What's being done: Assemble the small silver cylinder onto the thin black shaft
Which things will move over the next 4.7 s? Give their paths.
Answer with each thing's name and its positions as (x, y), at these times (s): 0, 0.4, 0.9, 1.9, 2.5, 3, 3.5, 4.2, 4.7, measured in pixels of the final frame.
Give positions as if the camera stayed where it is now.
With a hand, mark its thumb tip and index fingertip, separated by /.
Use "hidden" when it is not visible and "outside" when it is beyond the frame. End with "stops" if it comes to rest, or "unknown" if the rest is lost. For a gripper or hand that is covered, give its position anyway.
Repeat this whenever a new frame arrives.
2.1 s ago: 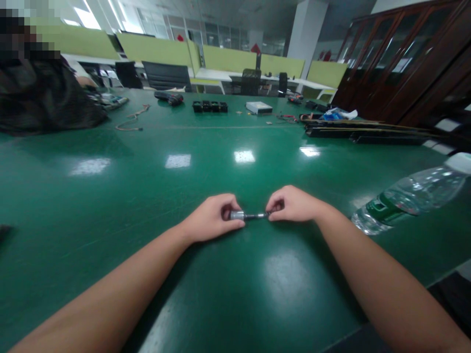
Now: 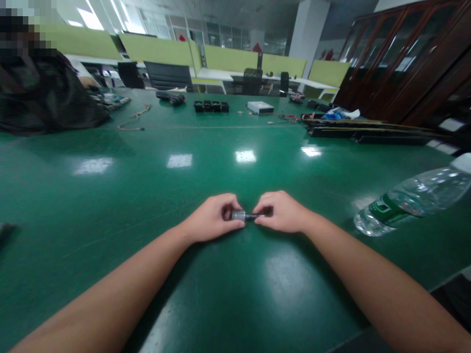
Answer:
right hand: (258, 221)/(254, 218) (262, 221)/(259, 218) (274, 219)/(271, 215) (251, 223)/(248, 220) (251, 222)/(247, 220) (255, 222)/(250, 219) (258, 222)/(253, 220) (271, 220)/(268, 217) (257, 221)/(253, 217)

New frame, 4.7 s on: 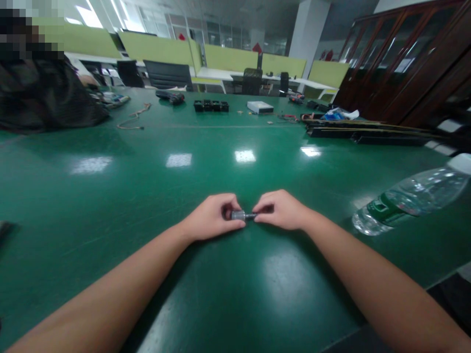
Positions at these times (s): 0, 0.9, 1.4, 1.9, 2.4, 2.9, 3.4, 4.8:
right hand: (256, 220)/(253, 216) (250, 221)/(247, 220) (255, 221)/(251, 220) (259, 221)/(255, 218) (262, 220)/(259, 218) (267, 219)/(262, 216) (274, 217)/(269, 215) (249, 221)/(246, 219)

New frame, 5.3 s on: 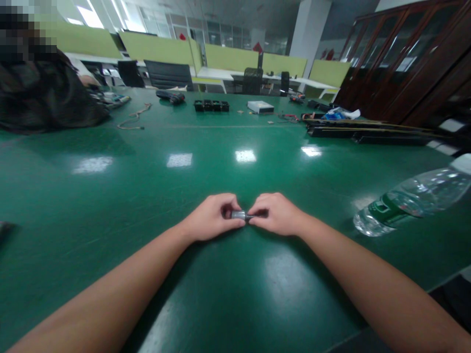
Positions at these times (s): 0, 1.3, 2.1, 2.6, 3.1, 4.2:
right hand: (251, 221)/(248, 220) (264, 222)/(261, 220) (260, 222)/(259, 216) (252, 224)/(249, 219) (252, 222)/(247, 220) (256, 223)/(250, 220)

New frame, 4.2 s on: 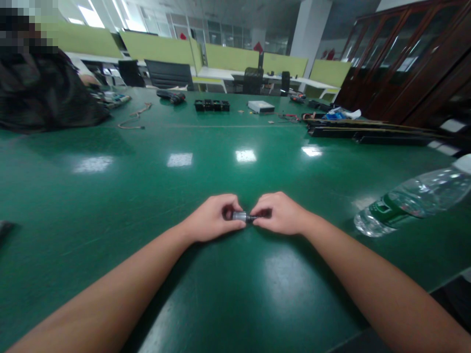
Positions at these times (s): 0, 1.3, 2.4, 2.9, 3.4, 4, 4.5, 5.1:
right hand: (256, 223)/(251, 220) (268, 223)/(264, 219) (253, 223)/(249, 220) (255, 222)/(250, 220) (258, 222)/(252, 219) (263, 221)/(258, 219) (275, 218)/(270, 214) (250, 221)/(247, 218)

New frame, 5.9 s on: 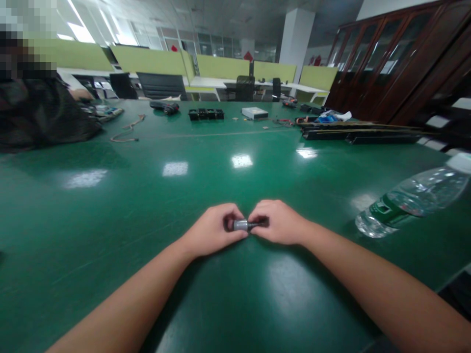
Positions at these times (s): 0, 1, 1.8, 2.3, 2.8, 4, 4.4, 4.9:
right hand: (255, 230)/(250, 227) (260, 230)/(255, 228) (277, 226)/(274, 223) (266, 230)/(263, 225) (255, 234)/(249, 230) (258, 233)/(254, 229) (263, 231)/(259, 229) (276, 227)/(272, 224)

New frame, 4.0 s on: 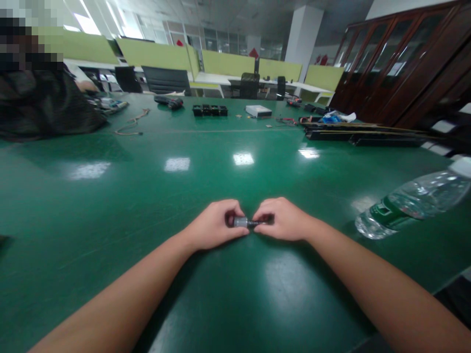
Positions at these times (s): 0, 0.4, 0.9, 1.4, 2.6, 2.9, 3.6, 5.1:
right hand: (258, 230)/(254, 226) (262, 228)/(259, 226) (275, 224)/(272, 221) (270, 227)/(268, 224) (256, 229)/(251, 226) (258, 229)/(253, 226) (263, 230)/(258, 226) (252, 227)/(249, 223)

